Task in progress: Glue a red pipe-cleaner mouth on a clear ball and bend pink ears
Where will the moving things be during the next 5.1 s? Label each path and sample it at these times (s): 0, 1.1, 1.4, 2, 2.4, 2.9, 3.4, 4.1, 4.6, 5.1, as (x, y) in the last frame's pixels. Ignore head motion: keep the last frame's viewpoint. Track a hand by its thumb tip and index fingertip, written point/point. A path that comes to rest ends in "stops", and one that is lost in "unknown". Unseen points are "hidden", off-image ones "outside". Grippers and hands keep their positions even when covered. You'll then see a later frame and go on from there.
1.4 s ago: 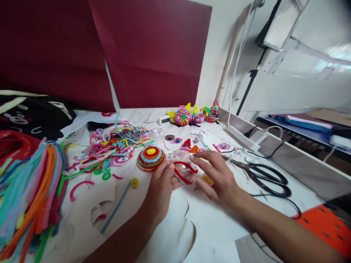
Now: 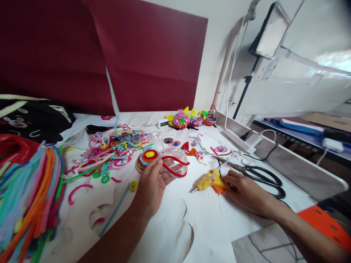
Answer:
yellow hot glue gun: (212, 180) (233, 150) (228, 157) (225, 162) (224, 165) (224, 165) (224, 167) (225, 169) (225, 168) hidden
left hand: (166, 161)/(163, 160) (170, 161)/(166, 162) (170, 161)/(171, 163) (174, 167)/(177, 170) (174, 169)/(178, 172) (176, 170)/(180, 172) (175, 169)/(179, 172) (176, 169)/(179, 172) (175, 168)/(178, 171) (172, 167)/(176, 169)
right hand: (223, 189)/(221, 187) (232, 167)/(231, 160) (222, 171)/(225, 161) (220, 175)/(222, 161) (220, 176)/(220, 165) (220, 176)/(220, 166) (220, 177)/(220, 168) stops

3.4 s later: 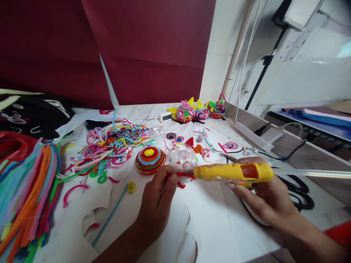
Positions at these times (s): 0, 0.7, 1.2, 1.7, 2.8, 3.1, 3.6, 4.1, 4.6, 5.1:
clear plastic ball with red pipe-cleaner mouth: (182, 165) (181, 164) (180, 164) (180, 164) (179, 166) (179, 166) (170, 162) (177, 169) (180, 171) (182, 173)
yellow hot glue gun: (237, 173) (238, 174) (238, 173) hidden (235, 172) (236, 155) (225, 179) (217, 193) (210, 200) (210, 200)
left hand: (175, 175)/(180, 177) (175, 175)/(180, 177) (174, 174)/(179, 175) (171, 172)/(176, 173) (171, 166)/(171, 170) (169, 164)/(168, 166) (160, 162)/(157, 160) (169, 167)/(166, 167) (175, 170)/(172, 166) (178, 173)/(181, 168)

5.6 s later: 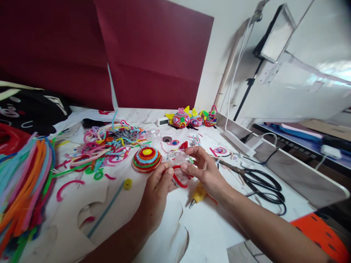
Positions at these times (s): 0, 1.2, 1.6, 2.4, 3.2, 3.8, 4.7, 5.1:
left hand: (174, 168)/(178, 167) (174, 167)/(169, 168) (175, 165)/(171, 165) (177, 166)/(174, 167) (175, 171)/(176, 164) (177, 172)/(179, 168) (175, 170)/(178, 173) (177, 170)/(179, 171)

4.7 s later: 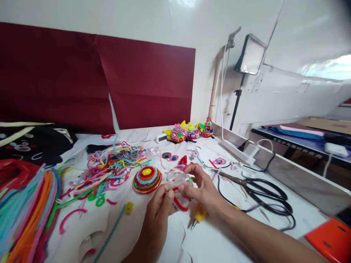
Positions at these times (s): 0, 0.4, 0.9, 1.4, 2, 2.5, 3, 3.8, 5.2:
left hand: (173, 190)/(177, 192) (174, 190)/(178, 190) (177, 189)/(177, 188) (176, 190)/(176, 190) (176, 189)/(174, 188) (176, 189)/(172, 188) (175, 188)/(171, 184) (170, 186)/(166, 184) (166, 186)/(163, 184)

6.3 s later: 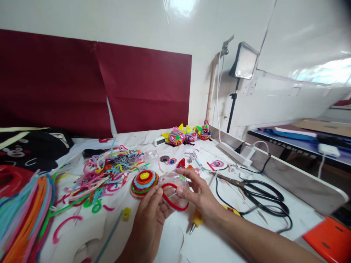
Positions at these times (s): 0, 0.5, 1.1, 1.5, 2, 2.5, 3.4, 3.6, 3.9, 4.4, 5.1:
left hand: (166, 190)/(162, 186) (166, 190)/(161, 186) (167, 189)/(162, 184) (169, 189)/(164, 185) (171, 191)/(167, 191) (171, 191)/(171, 189) (174, 194)/(175, 198) (175, 194)/(175, 195) (174, 194)/(174, 194) (171, 195)/(174, 194) (168, 189)/(165, 189)
right hand: (177, 189)/(176, 173) (177, 189)/(177, 173) (177, 189)/(177, 174) (178, 189)/(178, 175) (178, 190)/(181, 176) (178, 192)/(182, 176) (180, 193)/(183, 177) (180, 193)/(183, 177) (180, 193)/(183, 176) (180, 193)/(183, 176) (179, 190)/(178, 174)

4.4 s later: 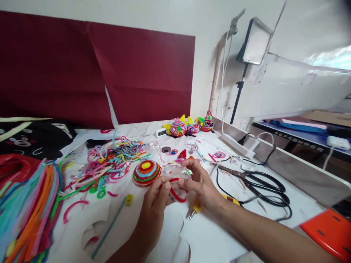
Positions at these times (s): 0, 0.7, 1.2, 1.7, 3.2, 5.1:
clear plastic ball with red pipe-cleaner mouth: (175, 182) (173, 181) (173, 178) (170, 172) (167, 174) hidden
yellow hot glue gun: (197, 205) (197, 205) (197, 205) (197, 205) (197, 205) (206, 195)
left hand: (170, 183)/(174, 183) (167, 178)/(164, 178) (161, 175)/(161, 173) (154, 174)/(156, 168) (163, 175)/(162, 175) unknown
right hand: (179, 182)/(183, 166) (179, 179)/(178, 164) (179, 179)/(177, 161) (189, 164)/(186, 153) (175, 192)/(170, 175) (215, 199)/(221, 201)

